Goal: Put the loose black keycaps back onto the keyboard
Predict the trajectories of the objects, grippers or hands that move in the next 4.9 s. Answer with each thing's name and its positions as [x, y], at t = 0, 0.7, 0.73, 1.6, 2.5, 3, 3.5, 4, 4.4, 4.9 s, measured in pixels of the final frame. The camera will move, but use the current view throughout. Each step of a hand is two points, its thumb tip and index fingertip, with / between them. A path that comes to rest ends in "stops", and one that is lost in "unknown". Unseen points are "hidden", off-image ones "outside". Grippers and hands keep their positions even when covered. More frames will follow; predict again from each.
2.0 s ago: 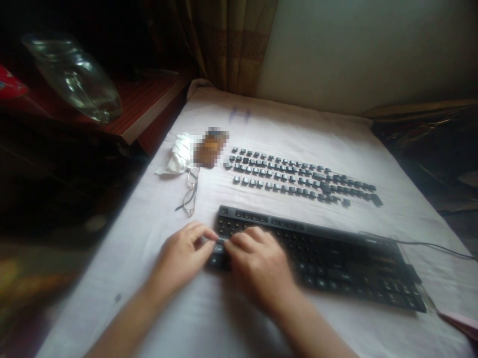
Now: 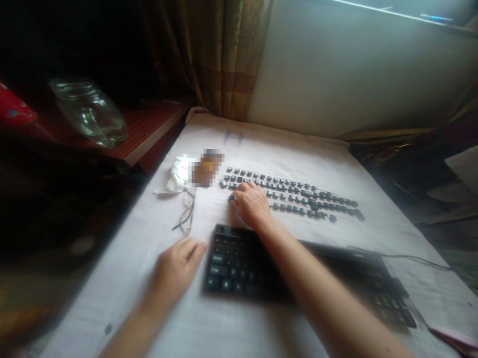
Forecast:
small black keycap: [232, 199] [234, 263] [234, 263] [232, 264] [231, 265] [225, 271] stops
small black keycap: [240, 200] [240, 200] [240, 200] [240, 200] [240, 200] [240, 200] [240, 200] [240, 200] [241, 199] [250, 256]
left hand: [203, 244]/[200, 260] [208, 250]/[209, 257] [208, 250]/[209, 256] [223, 271]/[232, 267] [224, 272]/[231, 267] [215, 261]/[221, 255] [208, 251]/[212, 243] stops
right hand: [233, 200]/[232, 200] [238, 265]/[233, 260] [238, 265]/[233, 260] [234, 265]/[229, 261] [235, 261]/[228, 262] [256, 253]/[247, 253] [261, 227]/[253, 228] [244, 202]/[243, 198] [242, 201]/[241, 200] [251, 259]/[247, 253]

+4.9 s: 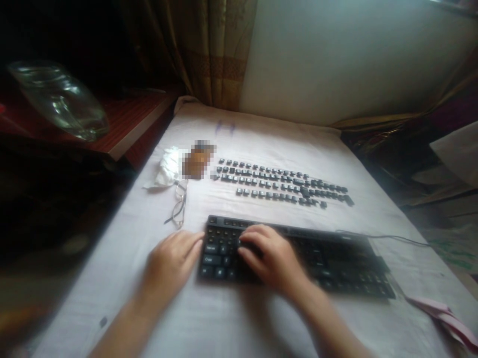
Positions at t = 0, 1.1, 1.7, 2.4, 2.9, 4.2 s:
small black keycap: [241, 245] [233, 253] [232, 254] [227, 262] hidden hidden
left hand: [200, 242]/[205, 237] [222, 264]/[232, 253] [228, 261]/[233, 257] [205, 245]/[213, 234] [207, 240]/[208, 225] [236, 190]/[235, 187]
right hand: [243, 247]/[239, 242] [237, 253]/[230, 248] [236, 252]/[230, 252] [286, 239]/[276, 236] [368, 254]/[369, 241] outside

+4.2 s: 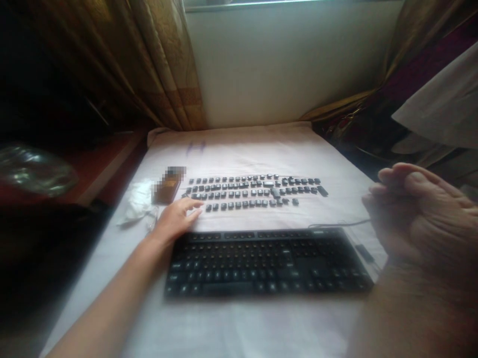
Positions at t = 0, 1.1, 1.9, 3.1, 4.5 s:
small black keycap: [201, 207] [206, 226] [206, 249] [208, 268] hidden
left hand: [200, 210]/[203, 206] [203, 232]/[204, 224] [199, 256]/[202, 243] [194, 287]/[203, 271] [175, 270]/[184, 260]

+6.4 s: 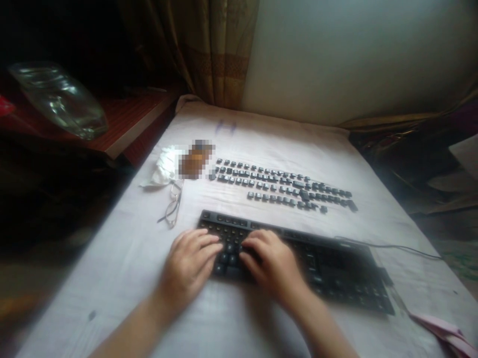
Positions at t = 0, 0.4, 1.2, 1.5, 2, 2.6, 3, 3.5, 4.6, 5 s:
left hand: [210, 254]/[223, 247] [228, 271]/[239, 256] [227, 269]/[237, 252] [223, 266]/[232, 248] [222, 266]/[231, 249] [226, 267]/[239, 254] [227, 267]/[238, 255] [227, 267]/[239, 254] [209, 244]/[211, 225] [205, 242]/[208, 224]
right hand: [247, 251]/[243, 248] [244, 254]/[241, 253] [244, 255]/[239, 252] [244, 256]/[238, 249] [245, 254]/[242, 251] [244, 255]/[241, 250] [244, 251]/[238, 251] [243, 250]/[237, 251] [369, 276]/[365, 259] [380, 280]/[371, 263]

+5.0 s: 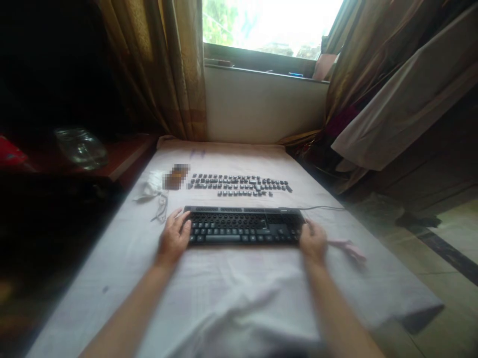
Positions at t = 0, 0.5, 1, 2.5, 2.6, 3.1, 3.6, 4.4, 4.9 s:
small black keycap: [220, 193] [220, 193] [220, 193] [221, 191] [220, 191] [214, 206] [223, 219] [221, 222] [220, 224]
left hand: [188, 221]/[190, 212] [186, 220]/[189, 213] [182, 218]/[183, 212] [220, 194]/[220, 192] [219, 194]/[220, 193] [212, 210]/[213, 207] [218, 227]/[223, 220] [208, 229]/[214, 225] [214, 238]/[219, 227]
right hand: [305, 225]/[303, 219] [311, 225]/[306, 218] [324, 224]/[314, 221] [326, 179]/[319, 175] [321, 177]/[315, 174] [260, 186]/[256, 183] [227, 222]/[223, 219] [226, 225]/[223, 222] [224, 228]/[220, 225]

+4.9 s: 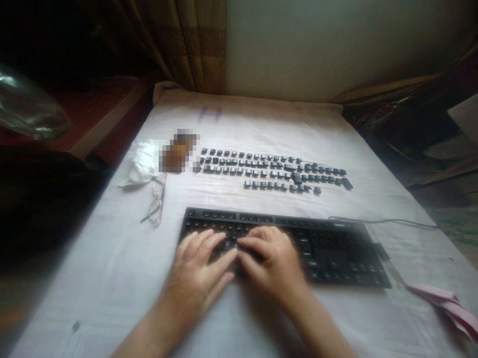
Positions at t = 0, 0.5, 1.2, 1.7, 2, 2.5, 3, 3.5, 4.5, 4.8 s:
small black keycap: [247, 185] [247, 185] [247, 185] [247, 185] [247, 185] [247, 185] [247, 185] [248, 183] [257, 230] [246, 244]
right hand: [243, 249]/[238, 244] [243, 245]/[238, 245] [243, 243]/[239, 247] [242, 242]/[239, 247] [245, 242]/[241, 246] [253, 238]/[248, 243] [260, 188]/[256, 191] [248, 185]/[247, 182] [258, 234]/[256, 229] [249, 248]/[246, 243]

